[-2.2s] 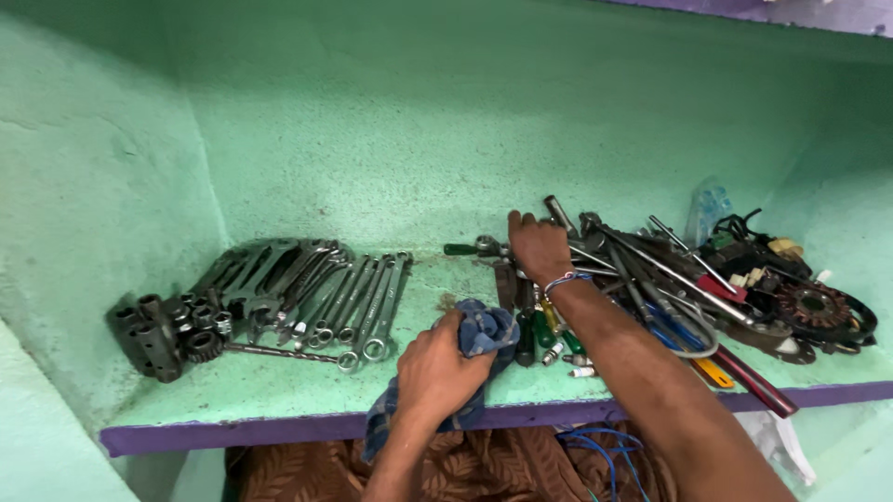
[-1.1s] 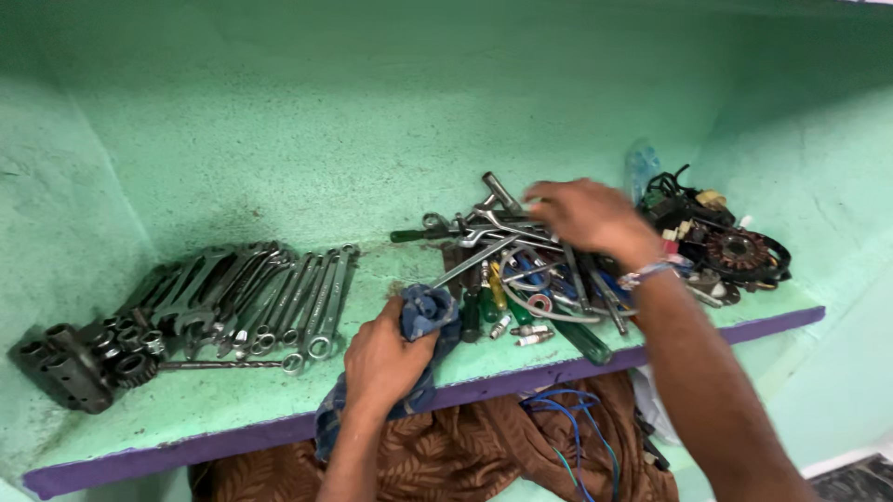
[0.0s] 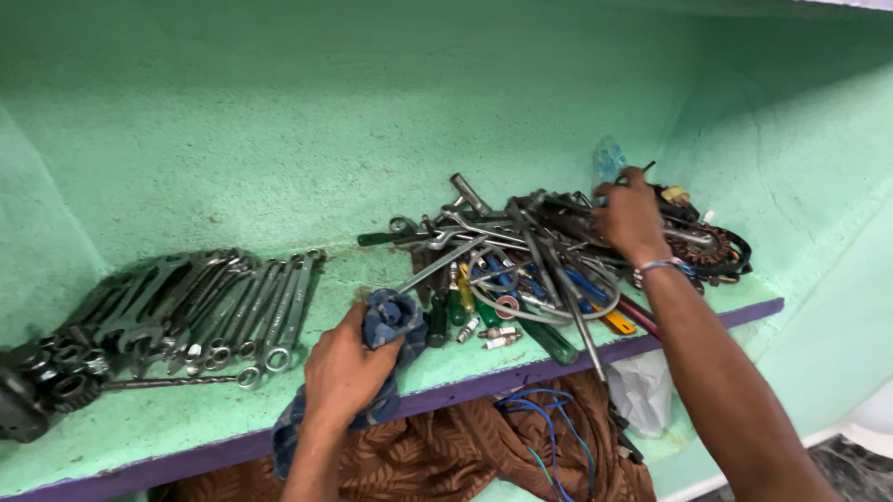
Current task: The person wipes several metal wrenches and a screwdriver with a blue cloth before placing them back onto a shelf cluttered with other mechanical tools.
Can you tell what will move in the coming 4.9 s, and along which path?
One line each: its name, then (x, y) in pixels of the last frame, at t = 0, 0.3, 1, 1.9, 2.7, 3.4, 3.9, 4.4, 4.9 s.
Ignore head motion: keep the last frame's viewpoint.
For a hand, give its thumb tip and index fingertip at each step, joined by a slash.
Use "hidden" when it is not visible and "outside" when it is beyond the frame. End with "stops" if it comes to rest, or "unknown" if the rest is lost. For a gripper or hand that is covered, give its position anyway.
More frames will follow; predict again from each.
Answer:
sliding T-handle socket bar: (614, 223) (621, 249) (621, 249) (605, 230) (539, 253) (596, 172) (567, 190) (560, 195) (560, 195)
chrome extension bar: (579, 321) (579, 321) (645, 297) (568, 313) (514, 233) (541, 195) (541, 225) (593, 190) (594, 190)
right hand: (596, 213)/(593, 190) (576, 337)/(602, 304) (647, 294)/(650, 311) (635, 259)/(636, 283) (551, 299)/(575, 304) (587, 203)/(587, 173) (580, 194)/(577, 181) (603, 197)/(619, 165) (592, 206)/(596, 191)

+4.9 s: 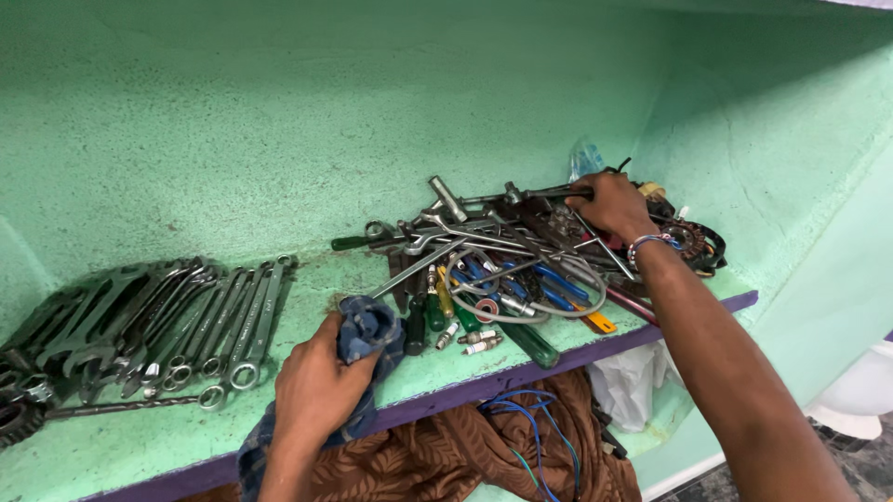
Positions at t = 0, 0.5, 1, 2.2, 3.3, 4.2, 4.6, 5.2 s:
blue checked cloth: (357, 351) (354, 351) (353, 355) (129, 445) (358, 360) (316, 302) (256, 284) (290, 294)
silver ring wrench: (416, 268) (416, 268) (416, 268) (404, 272) (390, 226) (263, 232) (203, 272) (259, 248)
left hand: (373, 353)/(343, 320) (361, 331)/(333, 323) (365, 337)/(334, 317) (2, 461)/(83, 386) (357, 333)/(350, 301) (303, 273)/(289, 253) (226, 269)/(246, 242) (304, 276)/(292, 264)
right hand: (568, 204)/(571, 189) (516, 239)/(530, 229) (506, 214)/(508, 201) (395, 285)/(384, 281) (405, 184)/(393, 176) (339, 253)/(344, 248) (315, 296)/(317, 271) (333, 322)/(338, 297)

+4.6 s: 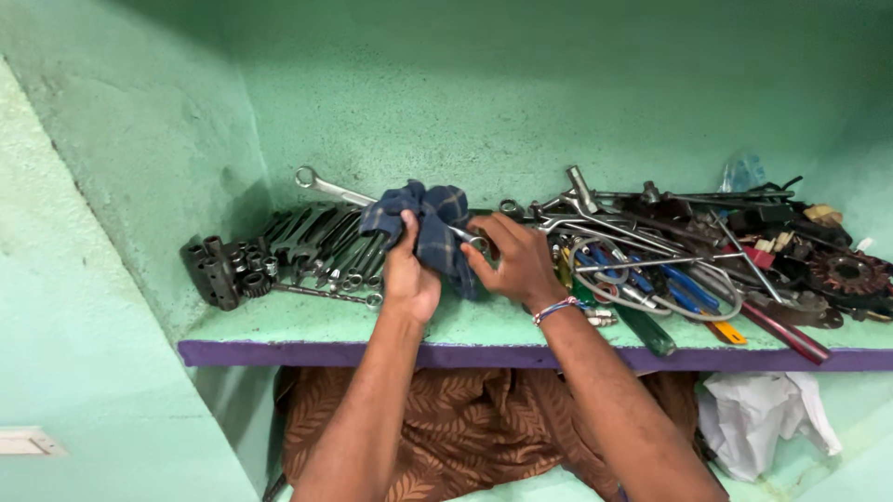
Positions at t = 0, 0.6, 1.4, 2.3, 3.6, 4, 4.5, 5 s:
blue checked cloth: (423, 230) (442, 246) (390, 194) (398, 217) (362, 281) (365, 279) (349, 282) (346, 282)
silver ring wrench: (391, 212) (427, 205) (429, 245) (431, 240) (467, 254) (463, 261) (430, 263) (433, 262)
left hand: (408, 212)/(421, 197) (457, 232)/(448, 222) (382, 156)/(375, 157) (379, 179)/(392, 176) (376, 282)/(362, 274) (372, 291)/(356, 281) (353, 274)/(339, 268) (355, 267)/(337, 266)
right hand: (468, 247)/(474, 226) (472, 275)/(479, 256) (460, 304)/(467, 304) (470, 302)/(475, 304) (493, 276)/(482, 272) (474, 309)/(477, 270) (430, 308)/(434, 287) (441, 303)/(442, 283)

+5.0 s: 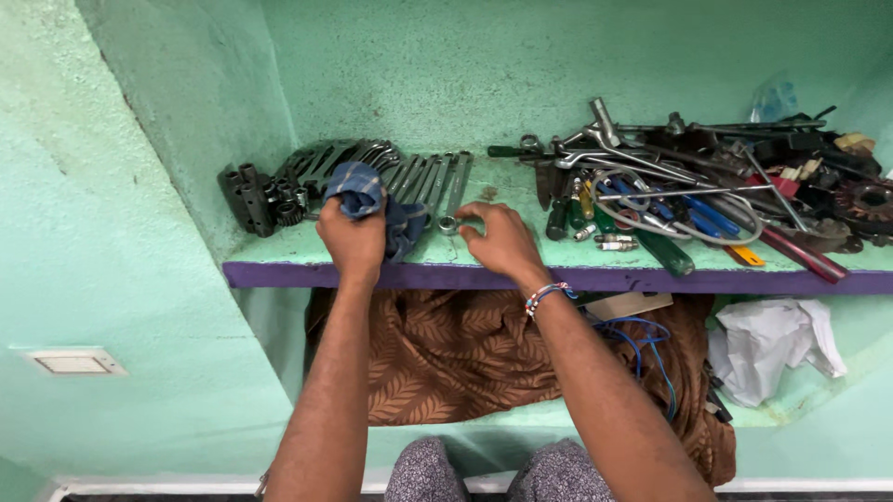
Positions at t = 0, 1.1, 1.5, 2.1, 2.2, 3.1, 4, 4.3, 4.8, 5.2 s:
blue checked cloth: (374, 205) (384, 197) (499, 208) (505, 209) (506, 209) (503, 212) (508, 215) (509, 217) (505, 212) (502, 209)
long silver ring wrench: (589, 153) (589, 153) (589, 153) (589, 153) (589, 153) (584, 150) (676, 125) (722, 123) (686, 99) (541, 177)
left hand: (382, 190)/(365, 190) (401, 179)/(359, 177) (504, 204)/(491, 183) (508, 210)/(496, 186) (509, 212)/(496, 188) (507, 216)/(497, 195) (515, 217)/(498, 194) (514, 217)/(500, 198) (516, 206)/(501, 193) (495, 177)/(513, 195)
right hand: (463, 229)/(464, 210) (474, 250)/(478, 231) (496, 282)/(495, 267) (583, 165)/(575, 157) (585, 135)/(578, 128) (554, 125)/(569, 127) (672, 52)/(672, 79) (784, 45)/(772, 67) (832, 57)/(804, 71) (622, 149)/(602, 169)

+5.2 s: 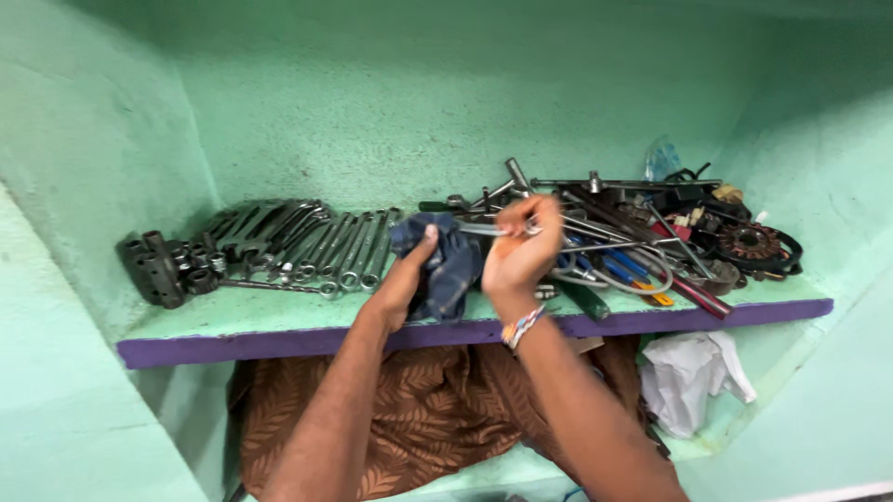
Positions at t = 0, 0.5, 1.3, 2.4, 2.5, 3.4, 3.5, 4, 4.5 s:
blue checked cloth: (440, 261) (415, 256) (431, 262) (407, 261) (414, 265) (433, 284) (422, 273) (430, 251) (414, 267)
long silver ring wrench: (474, 229) (413, 229) (423, 214) (500, 245) (519, 234) (512, 204) (517, 208) (462, 270) (463, 273)
left hand: (431, 231)/(450, 245) (428, 239)/(423, 233) (449, 266)/(428, 242) (414, 230)/(422, 232) (423, 235)/(429, 239) (441, 250)/(444, 258) (425, 233)/(433, 247) (428, 233)/(431, 231) (416, 230)/(415, 233)
right hand: (544, 202)/(529, 220) (433, 303)/(445, 285) (446, 300)/(462, 300) (629, 251)/(617, 253) (634, 224)/(620, 215) (510, 195)/(496, 203) (511, 198)/(494, 200) (464, 269)/(451, 234) (478, 286)/(469, 259)

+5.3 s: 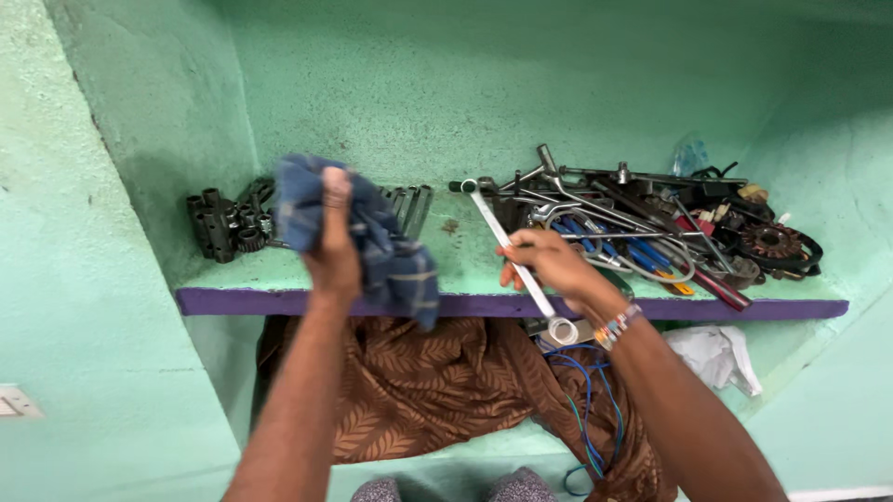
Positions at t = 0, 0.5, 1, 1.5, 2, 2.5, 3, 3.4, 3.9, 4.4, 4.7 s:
blue checked cloth: (356, 234) (300, 240) (303, 242) (301, 240) (301, 239) (294, 247) (475, 239) (476, 249) (493, 250) stops
long silver ring wrench: (515, 259) (448, 212) (446, 215) (435, 215) (445, 208) stops
silver offset ring wrench: (601, 206) (601, 206) (601, 206) (601, 206) (601, 206) (601, 206) (601, 206) (601, 206) (602, 201) (621, 189) (633, 178)
left hand: (337, 183)/(339, 180) (317, 197)/(298, 205) (320, 202)/(301, 211) (318, 204)/(302, 214) (317, 203)/(301, 212) (300, 202)/(269, 208) (489, 192)/(476, 197) (499, 213)/(486, 220) (518, 232)/(486, 239) stops
right hand: (509, 251)/(501, 258) (438, 207)/(449, 212) (443, 207)/(454, 217) (438, 213)/(443, 216) (449, 241)/(452, 239) (452, 252)/(461, 250) (475, 253)/(481, 251) (501, 283)/(498, 281) (573, 203)/(554, 197) (590, 185)/(582, 171) (584, 160)/(582, 150)

